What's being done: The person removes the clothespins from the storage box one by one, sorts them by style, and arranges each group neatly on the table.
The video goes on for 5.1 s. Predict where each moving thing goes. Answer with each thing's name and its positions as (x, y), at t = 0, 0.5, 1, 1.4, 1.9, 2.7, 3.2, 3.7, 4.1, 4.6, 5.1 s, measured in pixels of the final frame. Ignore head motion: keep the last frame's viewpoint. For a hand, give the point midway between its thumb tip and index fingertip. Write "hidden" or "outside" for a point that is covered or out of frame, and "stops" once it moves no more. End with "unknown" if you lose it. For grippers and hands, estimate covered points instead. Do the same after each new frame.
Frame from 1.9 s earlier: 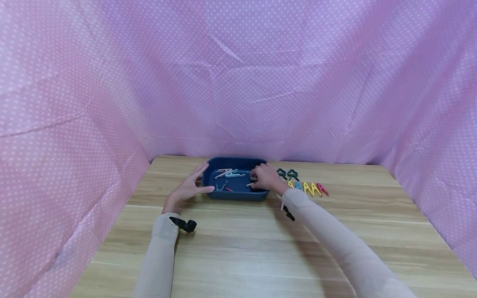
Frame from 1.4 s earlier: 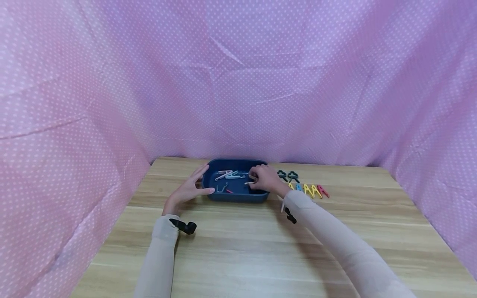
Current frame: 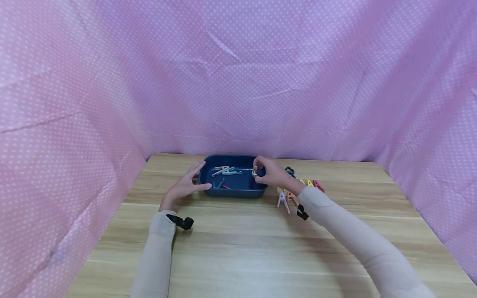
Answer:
cream clothespin: (255, 171) (264, 170) (281, 172) (298, 180) (302, 192) (302, 201) (301, 201) (301, 201) (301, 201) (301, 201) hidden
right hand: (253, 173) (263, 171) (282, 172) (297, 182) (302, 194) (307, 202) (308, 207) (308, 205) (306, 205) (305, 202) (289, 191)

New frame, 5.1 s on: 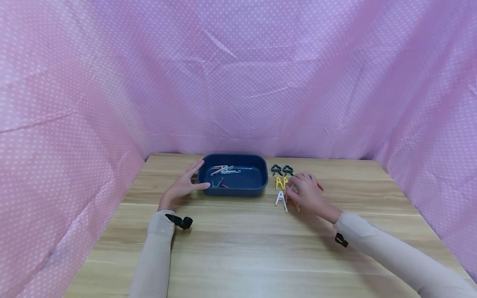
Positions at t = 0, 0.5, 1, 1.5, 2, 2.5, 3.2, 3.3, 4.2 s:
right hand: (287, 189) (259, 179) (241, 177) (240, 171) (238, 174) stops

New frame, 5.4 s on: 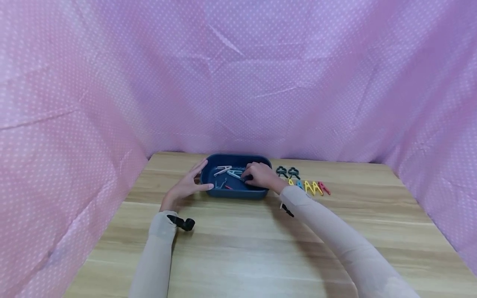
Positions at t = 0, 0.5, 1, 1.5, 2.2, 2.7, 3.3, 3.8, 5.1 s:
light blue clothespin: (235, 174) (237, 175) (238, 176) (238, 175) (237, 177) (237, 174) (242, 175) (258, 176) (311, 194)
right hand: (241, 182) (242, 182) (243, 183) (243, 183) (246, 182) (246, 179) (253, 180) (270, 182) (326, 202)

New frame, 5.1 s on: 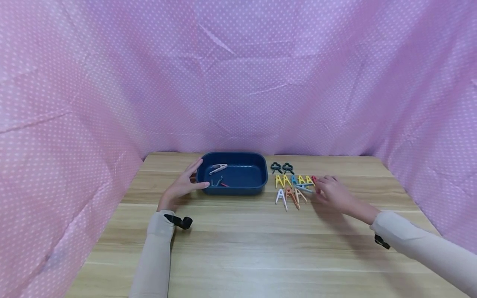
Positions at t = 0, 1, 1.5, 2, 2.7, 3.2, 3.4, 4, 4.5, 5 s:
right hand: (318, 196) (315, 209) (309, 209) (306, 208) (307, 209) (305, 207) (303, 205) (289, 191) (263, 183) (240, 177)

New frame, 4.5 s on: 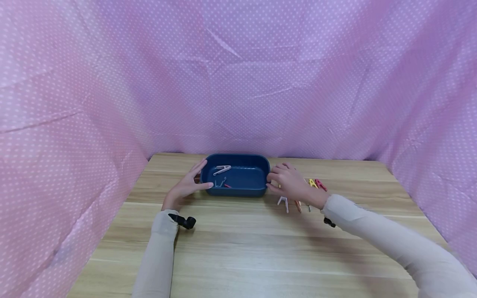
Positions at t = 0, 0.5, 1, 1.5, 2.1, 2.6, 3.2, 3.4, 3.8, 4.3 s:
right hand: (267, 185) (243, 179) (229, 175) (223, 170) (222, 171) (223, 174) (223, 176) (226, 177) (226, 178) (222, 177)

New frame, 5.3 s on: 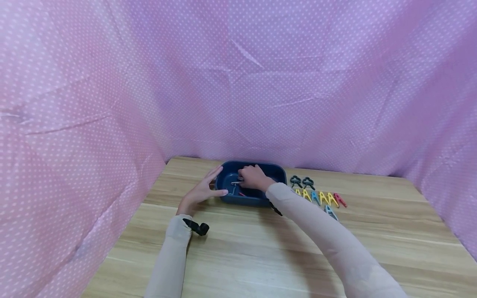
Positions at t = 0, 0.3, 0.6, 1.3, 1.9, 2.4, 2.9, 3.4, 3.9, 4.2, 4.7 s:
pale pink clothespin: (237, 181) (238, 181) (238, 181) (238, 180) (238, 180) (237, 180) (239, 180) (241, 181) (245, 185) (249, 186) (254, 185)
right hand: (238, 183) (238, 182) (238, 182) (236, 182) (236, 181) (235, 182) (236, 182) (238, 184) (243, 184) (245, 184) (252, 185)

